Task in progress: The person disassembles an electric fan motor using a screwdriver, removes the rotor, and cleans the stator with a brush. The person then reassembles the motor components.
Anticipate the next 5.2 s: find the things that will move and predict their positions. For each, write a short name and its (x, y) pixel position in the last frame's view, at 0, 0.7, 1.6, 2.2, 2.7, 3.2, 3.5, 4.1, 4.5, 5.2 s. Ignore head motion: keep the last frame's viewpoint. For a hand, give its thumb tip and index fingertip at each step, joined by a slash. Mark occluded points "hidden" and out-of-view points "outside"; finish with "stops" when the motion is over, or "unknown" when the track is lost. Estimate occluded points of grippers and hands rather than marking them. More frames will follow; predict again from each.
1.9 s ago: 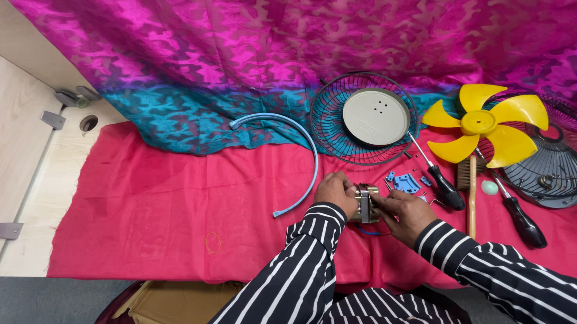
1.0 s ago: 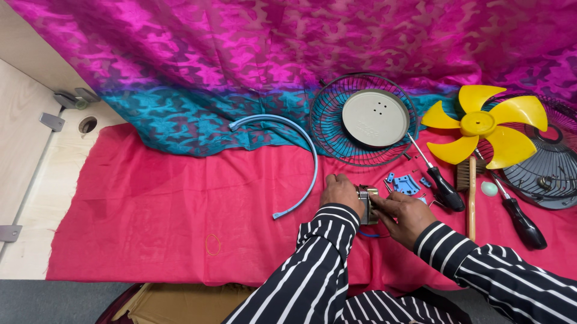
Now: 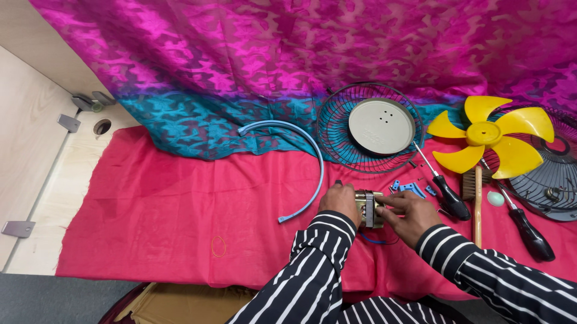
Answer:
metal fan motor: (369, 209) (370, 207) (373, 208) (383, 209) (383, 205) (383, 202) (383, 200) (359, 201) (360, 193) (374, 200)
left hand: (353, 210)/(350, 195) (362, 211)/(362, 191) (360, 219)/(363, 185) (380, 192)/(382, 174) (393, 199)/(387, 187) (387, 191)/(380, 186) (389, 214)/(373, 188) (370, 212)/(347, 190) (369, 206)/(348, 181) (367, 210)/(361, 190)
right hand: (380, 211)/(377, 197) (379, 204)/(379, 191) (410, 204)/(409, 206) (419, 203)/(418, 197) (399, 207)/(389, 201) (403, 199)/(399, 200) (407, 194)/(403, 193) (396, 218)/(390, 212) (389, 231)/(377, 212) (390, 211)/(383, 187)

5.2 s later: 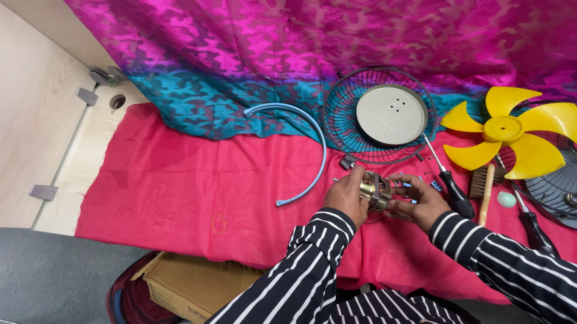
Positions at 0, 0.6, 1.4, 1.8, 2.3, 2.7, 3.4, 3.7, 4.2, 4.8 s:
metal fan motor: (374, 191) (367, 195) (364, 202) stops
black-handled screwdriver: (448, 179) (448, 179) (441, 180) (425, 207) (424, 205) (425, 200) (424, 194) (420, 191) (421, 191) (420, 186)
left hand: (365, 200)/(360, 179) (381, 212)/(344, 177) (371, 225)/(351, 177) (368, 223)/(351, 179) (370, 222)/(353, 180) (374, 223)/(352, 179) (371, 223)/(354, 185) (368, 226)/(349, 181) stops
right hand: (391, 203)/(387, 179) (387, 217)/(377, 193) (458, 198)/(452, 188) (456, 208)/(438, 205) (452, 208)/(434, 202) (447, 201)/(431, 195) (451, 177)/(441, 186) (453, 179)/(442, 183) (451, 173)/(441, 175) (455, 165)/(444, 177)

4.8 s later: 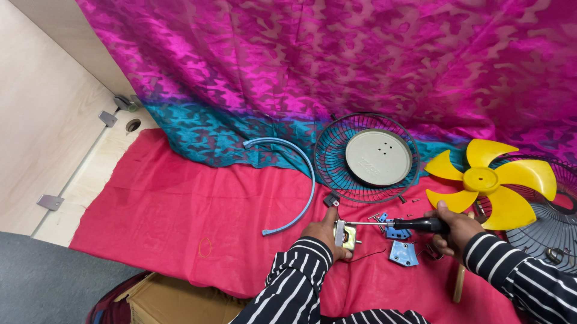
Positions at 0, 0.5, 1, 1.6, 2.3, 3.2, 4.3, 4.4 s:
right hand: (438, 208)/(428, 218) (437, 218)/(432, 214) (436, 214)/(434, 209) (436, 212)/(427, 211) stops

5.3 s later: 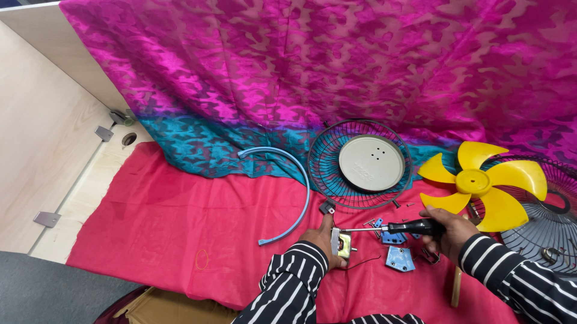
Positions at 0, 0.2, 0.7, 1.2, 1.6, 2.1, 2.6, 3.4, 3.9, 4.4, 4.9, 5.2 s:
right hand: (429, 219)/(425, 213) (431, 219)/(425, 212) (430, 215)/(426, 212) (431, 217)/(429, 210) (433, 216)/(426, 209) (431, 209)/(423, 212) (431, 226)/(424, 225) (427, 226)/(421, 225) (432, 219)/(418, 225) (432, 224)/(429, 227) (430, 225)/(424, 225) (431, 223)/(424, 220)

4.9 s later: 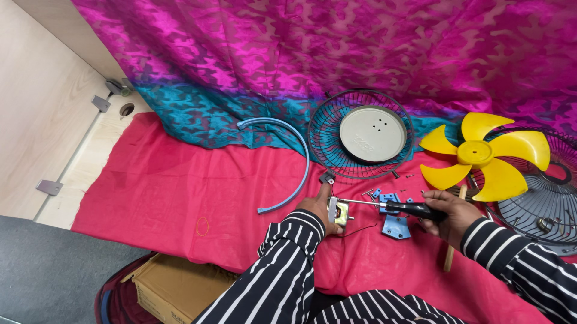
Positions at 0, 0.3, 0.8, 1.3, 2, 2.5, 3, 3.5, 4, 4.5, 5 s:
right hand: (431, 198)/(425, 198) (432, 196)/(425, 193) (429, 188)/(412, 192) (435, 199)/(430, 194) (434, 201)/(425, 195) (432, 187)/(421, 189) (431, 195)/(423, 188) (433, 190)/(423, 193) (430, 188)/(420, 191) (435, 191)/(427, 191) (431, 192)/(423, 187)

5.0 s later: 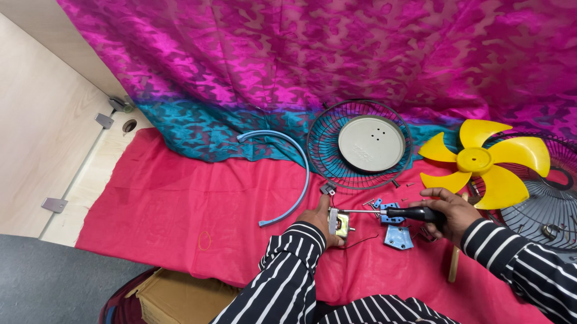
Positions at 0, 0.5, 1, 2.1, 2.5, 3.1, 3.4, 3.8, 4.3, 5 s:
black-handled screwdriver: (394, 212) (395, 209) (395, 205) (395, 213) (395, 211) (394, 212) (394, 212) (395, 213) (394, 212) (418, 194)
right hand: (431, 200)/(423, 195) (430, 194)/(419, 195) (438, 205)/(429, 197) (426, 194)/(412, 198) (433, 207)/(422, 197) (433, 208)/(421, 200) (430, 204)/(422, 206) (433, 204)/(422, 201) (430, 207)/(424, 201) (448, 194)/(437, 192)

